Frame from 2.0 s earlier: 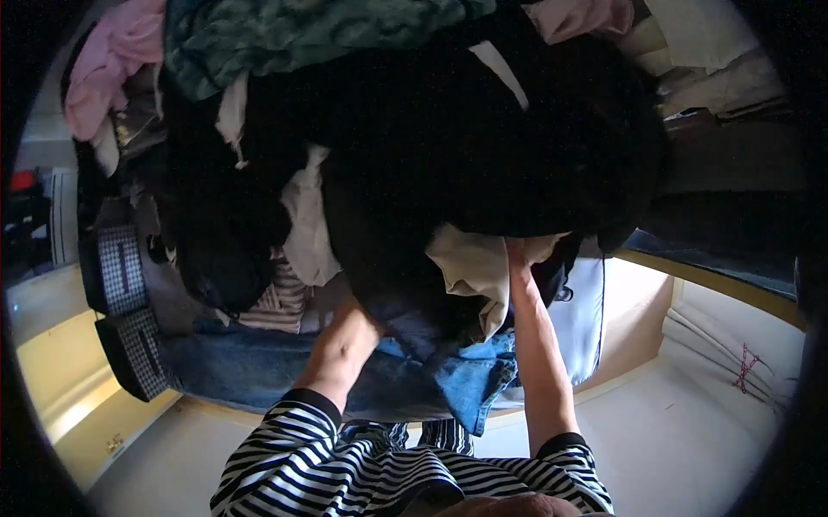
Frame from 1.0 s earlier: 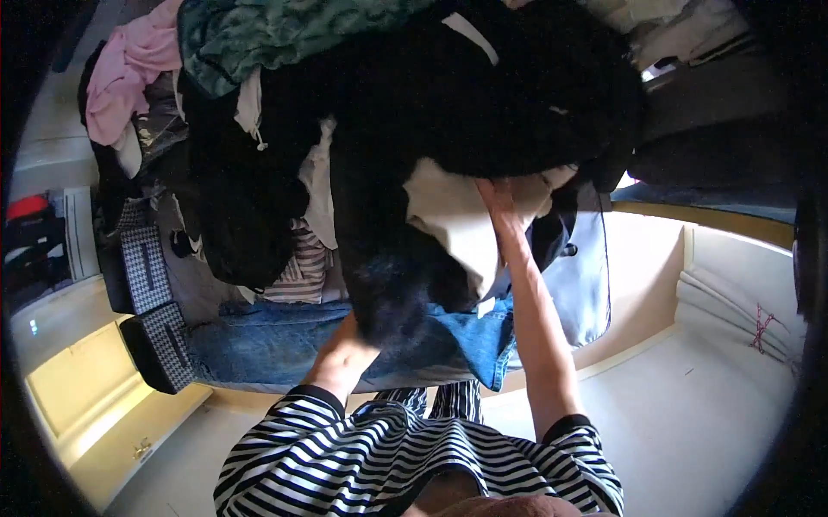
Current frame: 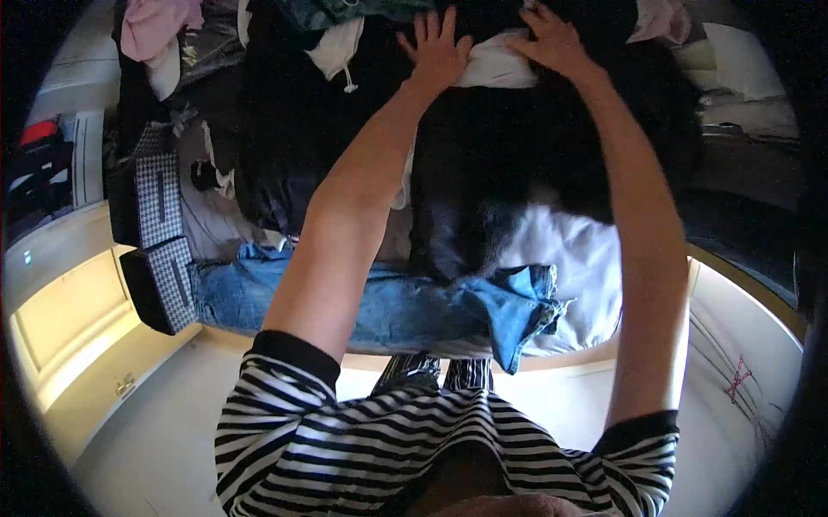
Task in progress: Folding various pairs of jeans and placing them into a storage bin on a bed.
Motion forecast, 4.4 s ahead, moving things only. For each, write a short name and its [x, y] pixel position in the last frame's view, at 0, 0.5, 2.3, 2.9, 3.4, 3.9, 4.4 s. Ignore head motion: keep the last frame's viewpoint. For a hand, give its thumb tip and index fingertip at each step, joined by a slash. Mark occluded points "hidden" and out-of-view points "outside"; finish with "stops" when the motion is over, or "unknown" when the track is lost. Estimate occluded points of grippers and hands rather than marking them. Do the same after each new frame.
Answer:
blue jeans with frayed hems: [378, 308] [378, 308] [378, 308] [428, 336] [431, 340] [464, 348] [467, 329]
bundle of mostly black clothes: [505, 90] [553, 108] [611, 180] [610, 260] stops
black garment: [459, 200] [461, 193] [505, 166] stops
left hand: [465, 44]/[447, 14] [463, 212]/[435, 176] [471, 225]/[482, 211] [527, 313]/[538, 295] [523, 331]/[520, 326] [511, 411]/[509, 390] [524, 270]/[513, 253]
right hand: [508, 40]/[521, 15] [480, 227]/[489, 217] [586, 168]/[598, 147] [504, 338]/[508, 336] [481, 362]/[488, 348] [548, 336]/[553, 321] [528, 333]/[522, 330]

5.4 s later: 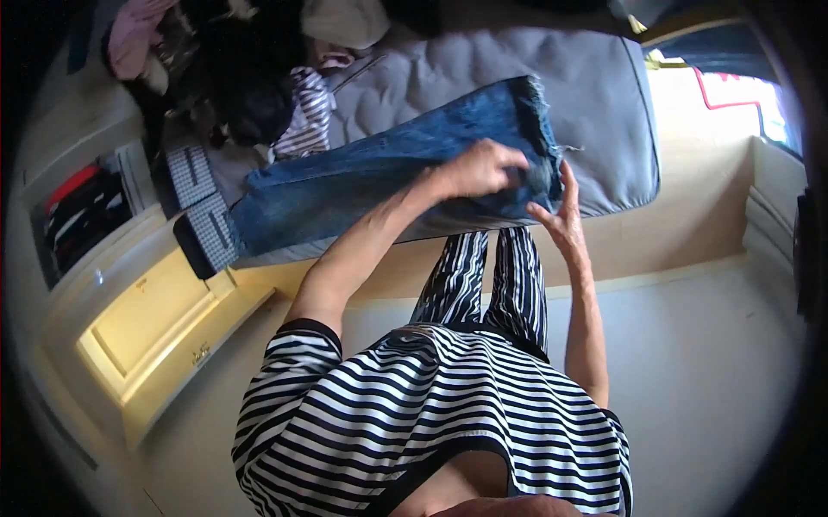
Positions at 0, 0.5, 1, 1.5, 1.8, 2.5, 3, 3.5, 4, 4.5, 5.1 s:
blue jeans with frayed hems: [375, 184] [383, 198] [432, 167] [430, 173] [429, 176] [356, 194] [323, 211] [353, 203] [371, 204] [347, 210] [346, 200]
left hand: [518, 183]/[528, 172] [488, 152]/[488, 133] [514, 81]/[511, 72] [514, 79]/[509, 70] [524, 92]/[520, 78] [475, 202]/[477, 198] [374, 206]/[386, 197] [384, 217]/[389, 217] [418, 226]/[419, 221] [447, 238]/[450, 245] [385, 175]/[384, 164]
right hand: [530, 204]/[562, 165] [520, 227]/[519, 224] [551, 181]/[559, 184] [536, 184]/[541, 186] [556, 199]/[559, 201] [547, 189]/[551, 193] [553, 140]/[547, 143] [591, 179]/[601, 179] [570, 215]/[569, 211] [533, 116]/[529, 91] [560, 200]/[551, 189]

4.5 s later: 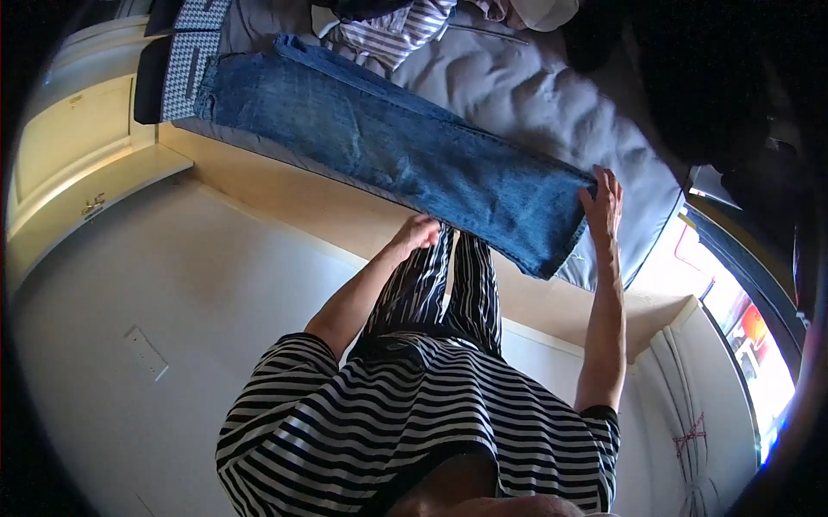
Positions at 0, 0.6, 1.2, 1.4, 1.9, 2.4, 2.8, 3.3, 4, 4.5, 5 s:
blue jeans with frayed hems: [401, 149] [407, 147] [409, 149] [406, 150] [406, 151] [419, 156] [424, 156] stops
left hand: [440, 222]/[437, 229] [433, 133]/[442, 123] [442, 128]/[440, 125] [436, 132]/[440, 127] [434, 128]/[431, 125] [436, 115]/[433, 110] [445, 114]/[445, 106] [450, 113]/[446, 107] [447, 112]/[444, 105] [526, 270]/[526, 281] [531, 269]/[535, 275]
right hand: [590, 187]/[603, 169] [569, 260]/[570, 249] [586, 237]/[588, 227] [584, 240]/[586, 229] [583, 232]/[588, 221] [592, 205]/[590, 218] [567, 235]/[579, 225] [552, 257]/[554, 253] [551, 267]/[540, 261] [543, 269]/[534, 265] [595, 204]/[576, 198]

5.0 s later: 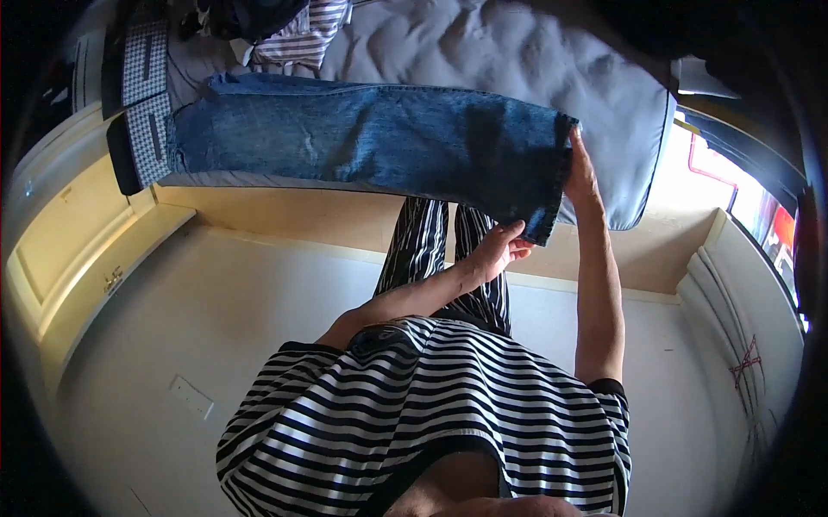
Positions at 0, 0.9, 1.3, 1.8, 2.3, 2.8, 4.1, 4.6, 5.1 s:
blue jeans with frayed hems: [378, 138] [351, 142] [347, 145] [345, 134] [319, 126] [339, 130] [304, 138] [281, 124] [242, 125]
left hand: [521, 221]/[529, 227] [439, 189]/[441, 191] [381, 177]/[382, 176] [336, 158]/[356, 148] [336, 146]/[351, 151] [279, 178]/[275, 177] [299, 84]/[286, 70] [317, 77]/[306, 64] [277, 162]/[273, 140]
right hand: [572, 131]/[550, 131] [510, 138]/[517, 114] [514, 139]/[517, 114] [526, 137]/[528, 113] [389, 134]/[381, 111] [498, 132]/[509, 107] [439, 138]/[437, 109] [302, 97]/[292, 75] [243, 86]/[232, 71]

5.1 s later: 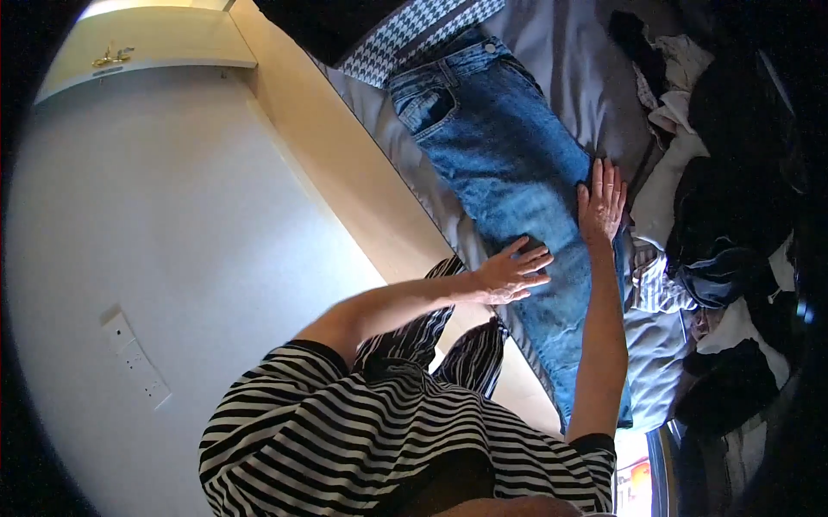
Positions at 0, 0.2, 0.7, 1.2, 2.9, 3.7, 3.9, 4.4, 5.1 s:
blue jeans with frayed hems: [533, 200] [532, 213] [555, 245] [545, 283] [553, 232] [556, 249] [540, 240] [558, 274] [571, 265]
left hand: [527, 297]/[548, 279] [530, 181]/[543, 156] [485, 101]/[493, 74] [569, 368]/[589, 368] [521, 359]/[522, 358] [532, 286]/[553, 270] [564, 271]/[584, 251] [571, 282]/[588, 262] [572, 311]/[586, 298]
right hand: [584, 182]/[600, 157] [593, 190]/[610, 165] [609, 317]/[632, 310] [592, 424]/[591, 427] [595, 366]/[603, 359] [587, 356]/[601, 353] [578, 352]/[579, 352] [587, 398]/[592, 390] [547, 229]/[566, 202]

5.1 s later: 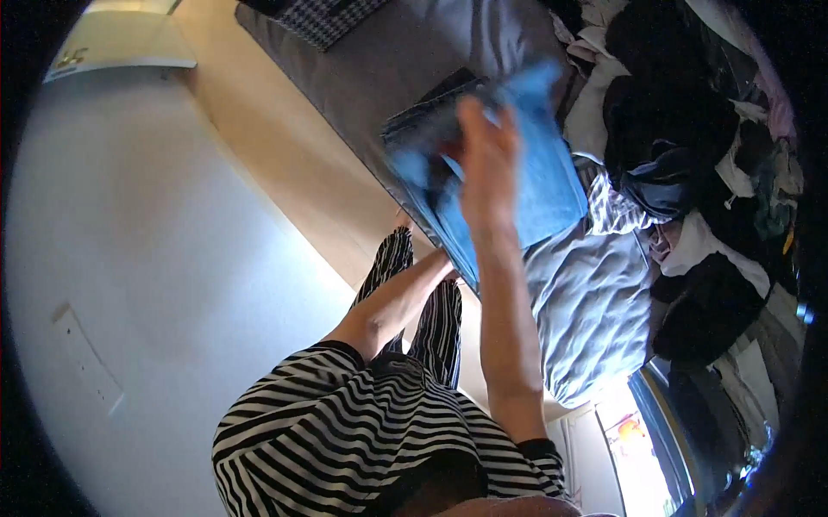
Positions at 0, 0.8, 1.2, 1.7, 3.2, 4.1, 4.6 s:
blue jeans with frayed hems: [498, 174] [456, 171] [461, 174] [457, 169] [471, 172] [477, 173] [460, 180]
left hand: [514, 234]/[526, 223] [486, 225]/[501, 227] [464, 221]/[483, 227] [443, 250]/[442, 258] [446, 99]/[434, 67] [428, 123]/[424, 124] [393, 121]/[406, 128]
right hand: [459, 111]/[476, 100] [496, 207]/[509, 190] [513, 204]/[532, 185] [538, 187]/[558, 170] [505, 258]/[527, 250] [529, 231]/[524, 227] [555, 257]/[561, 253]

